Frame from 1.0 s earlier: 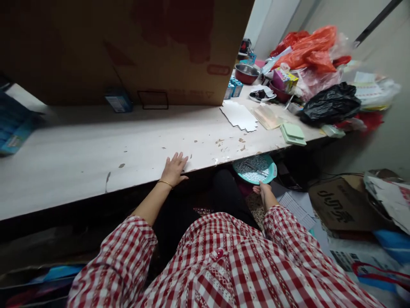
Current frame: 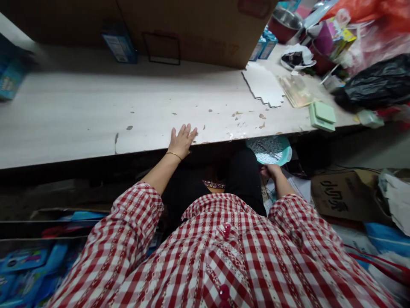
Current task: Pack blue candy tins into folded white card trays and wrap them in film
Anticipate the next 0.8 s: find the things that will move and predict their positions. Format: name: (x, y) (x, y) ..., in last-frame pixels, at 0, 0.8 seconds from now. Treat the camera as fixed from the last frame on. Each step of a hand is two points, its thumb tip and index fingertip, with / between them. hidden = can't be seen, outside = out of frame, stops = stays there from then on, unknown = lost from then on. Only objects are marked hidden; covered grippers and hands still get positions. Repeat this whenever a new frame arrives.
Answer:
right hand: (263, 163)/(261, 164) (219, 158)/(215, 156)

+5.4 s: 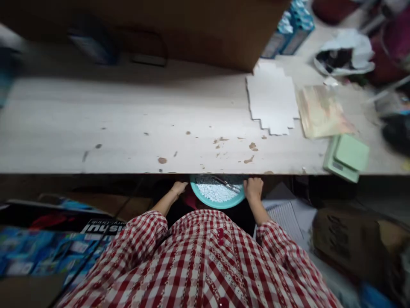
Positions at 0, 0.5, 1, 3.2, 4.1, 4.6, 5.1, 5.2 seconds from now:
blue candy tin: hidden hidden hidden hidden (103, 245) (161, 208) (204, 200) (203, 199)
open cardboard box of blue tins: (54, 250) (54, 250) (54, 250) hidden (73, 232) stops
right hand: (245, 182)/(246, 184) (146, 274)/(120, 278) unknown

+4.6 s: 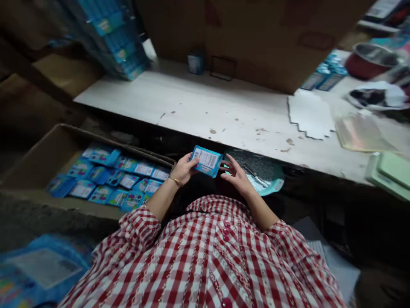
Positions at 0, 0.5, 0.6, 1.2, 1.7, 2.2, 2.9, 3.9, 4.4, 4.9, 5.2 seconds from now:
narrow metal scoop: hidden (262, 174) (262, 174) (254, 167) (256, 173) (256, 176) (249, 175) (262, 166) (260, 168) (258, 169) (258, 165)
blue candy tin: (206, 161) (241, 171) (239, 171) (229, 169) (226, 177) (229, 165) (228, 165) (240, 165) (231, 161) (234, 162) (236, 165)
left hand: (200, 158)/(201, 154) (238, 189)/(236, 166) (239, 183)/(236, 168) (232, 168)/(229, 164) (230, 176)/(226, 172) (233, 167)/(228, 161) (231, 167)/(227, 161) (240, 170)/(243, 161) (232, 167)/(228, 158) (233, 167)/(232, 159) (236, 168)/(238, 161)

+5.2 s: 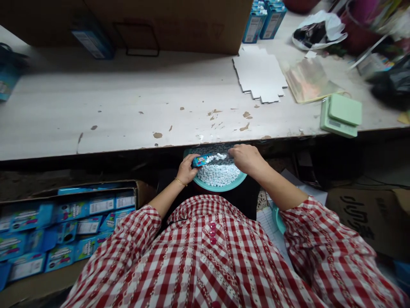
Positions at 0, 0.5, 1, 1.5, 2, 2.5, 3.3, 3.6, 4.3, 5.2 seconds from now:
narrow metal scoop: (218, 157) (223, 164) (223, 159) (214, 158) (218, 159) (217, 163) (215, 160) (219, 158) (241, 157) (240, 166)
blue candy tin: (200, 162) (193, 160) (193, 159) (197, 162) (200, 162) (189, 161) (198, 164) (198, 163) (184, 100) (184, 100)
left hand: (201, 166)/(200, 157) (196, 166)/(191, 157) (194, 165)/(189, 156) (199, 166)/(198, 157) (201, 166)/(200, 158) (193, 168)/(187, 159) (200, 167)/(199, 159) (200, 168)/(197, 159) (191, 126)/(172, 108) (103, 179)/(96, 175)
right hand: (235, 155)/(231, 157) (236, 163)/(231, 163) (236, 158)/(232, 159) (231, 158)/(228, 161) (234, 159)/(230, 162) (227, 164)/(222, 164) (229, 160)/(227, 163) (239, 158)/(232, 160) (256, 161)/(249, 159) (252, 165)/(245, 164)

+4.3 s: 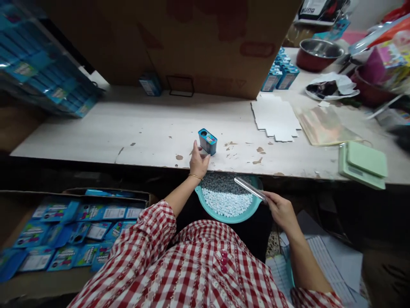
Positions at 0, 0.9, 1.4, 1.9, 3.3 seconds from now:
narrow metal scoop: (251, 190) (250, 198) (235, 192) (225, 189) (236, 188)
blue candy tin: (135, 213) (135, 213) (131, 212) (122, 211) (218, 188)
left hand: (208, 154)/(196, 138) (125, 188)/(121, 183) (141, 210)/(129, 208) (125, 208)/(115, 209) (220, 193)/(217, 183)
right hand: (266, 197)/(260, 193) (263, 200)/(256, 197) (236, 192)/(235, 191) (232, 192)/(231, 191) (255, 191)/(251, 192)

